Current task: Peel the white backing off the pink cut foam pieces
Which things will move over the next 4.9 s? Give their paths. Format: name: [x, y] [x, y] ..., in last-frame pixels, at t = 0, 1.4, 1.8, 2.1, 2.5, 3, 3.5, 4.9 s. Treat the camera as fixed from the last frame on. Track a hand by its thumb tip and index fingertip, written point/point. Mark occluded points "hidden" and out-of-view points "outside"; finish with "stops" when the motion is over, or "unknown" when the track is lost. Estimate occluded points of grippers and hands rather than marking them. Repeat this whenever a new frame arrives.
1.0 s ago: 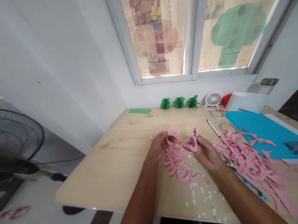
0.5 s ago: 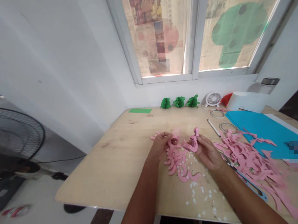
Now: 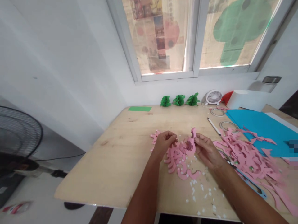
left hand: [177, 137]/[177, 139] [180, 140]/[178, 138] [185, 144]/[184, 143] [186, 145]/[187, 144] [187, 145]/[188, 144] [186, 144]/[186, 144] [186, 140]/[184, 142] [185, 146]/[183, 148]
right hand: [195, 140]/[193, 138] [195, 136]/[193, 138] [194, 136]/[193, 138] [194, 136]/[193, 138] [193, 136]/[193, 137] [193, 136]/[193, 138] [191, 139]/[192, 142] [188, 143]/[189, 146]

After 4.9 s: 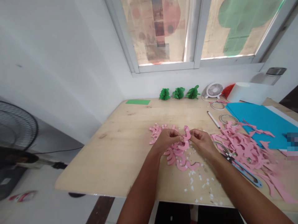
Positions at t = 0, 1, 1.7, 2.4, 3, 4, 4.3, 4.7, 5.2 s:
left hand: [184, 139]/[182, 141] [183, 136]/[181, 139] [184, 136]/[182, 137] [183, 136]/[183, 136] [184, 134]/[182, 134] [185, 135]/[184, 136] stops
right hand: [187, 136]/[189, 139] [186, 136]/[188, 138] [187, 135]/[187, 137] [187, 135]/[188, 138] [194, 130]/[192, 130] [191, 134]/[190, 135] [191, 134]/[191, 131] [191, 135]/[190, 134] [191, 135]/[189, 134]

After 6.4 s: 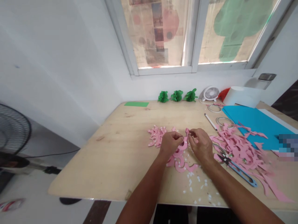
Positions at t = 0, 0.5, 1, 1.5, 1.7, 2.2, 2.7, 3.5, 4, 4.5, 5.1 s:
right hand: [190, 136]/[189, 134] [190, 135]/[188, 137] [189, 137]/[188, 138] [192, 134]/[191, 135] [192, 134]/[190, 134] [191, 134]/[190, 134] [191, 134]/[190, 134] [191, 134]/[191, 134] [192, 133]/[192, 129] [194, 130]/[191, 126] [189, 134]/[188, 128]

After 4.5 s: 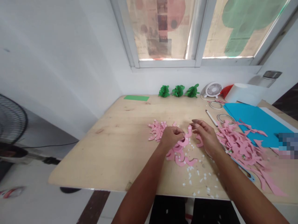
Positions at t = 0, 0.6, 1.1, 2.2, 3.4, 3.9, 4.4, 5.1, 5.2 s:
wavy pink foam cutout: [187, 137] [188, 136] [189, 135] [188, 133] [184, 130] [186, 127] [189, 126] [184, 128] [184, 128]
left hand: [184, 136]/[185, 136] [187, 135]/[186, 134] [188, 135]/[186, 134] [187, 132]/[185, 132] [182, 128]/[181, 129] [184, 129]/[182, 128] [188, 134]/[185, 132] [183, 129]/[182, 131] [182, 129]/[182, 130]
right hand: [195, 125]/[192, 122] [191, 129]/[190, 124] [192, 129]/[190, 123] [188, 130]/[193, 138] [184, 136]/[186, 139] [186, 134]/[190, 138] [188, 132]/[189, 135] [184, 135]/[191, 140] [185, 135]/[191, 140]

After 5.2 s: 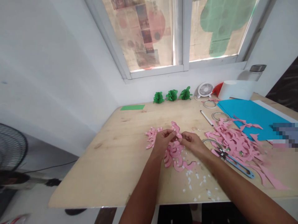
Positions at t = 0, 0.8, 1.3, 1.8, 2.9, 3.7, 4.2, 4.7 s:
right hand: [179, 139]/[185, 143] [180, 136]/[181, 142] [180, 138]/[180, 141] [183, 134]/[183, 141] [181, 139]/[180, 140] [181, 140]/[180, 140] [182, 135]/[181, 139] [180, 137]/[183, 141]

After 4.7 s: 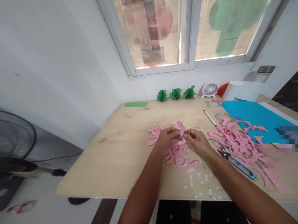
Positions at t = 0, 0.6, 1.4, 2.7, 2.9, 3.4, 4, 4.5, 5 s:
wavy pink foam cutout: [181, 133] [182, 132] [182, 132] [176, 138] [175, 137] [185, 129] [186, 128] [186, 129] [188, 126]
left hand: [180, 132]/[179, 133] [179, 131]/[180, 130] [180, 131]/[178, 125] [175, 129]/[174, 128] [175, 129]/[173, 127] [180, 131]/[180, 129] [185, 137]/[184, 135] [185, 139]/[185, 135] [177, 129]/[177, 128]
right hand: [183, 135]/[186, 139] [185, 134]/[184, 138] [184, 134]/[187, 139] [181, 144]/[185, 146] [180, 144]/[184, 147] [186, 132]/[187, 135] [189, 131]/[188, 135] [190, 132]/[188, 136] [189, 129]/[189, 131]

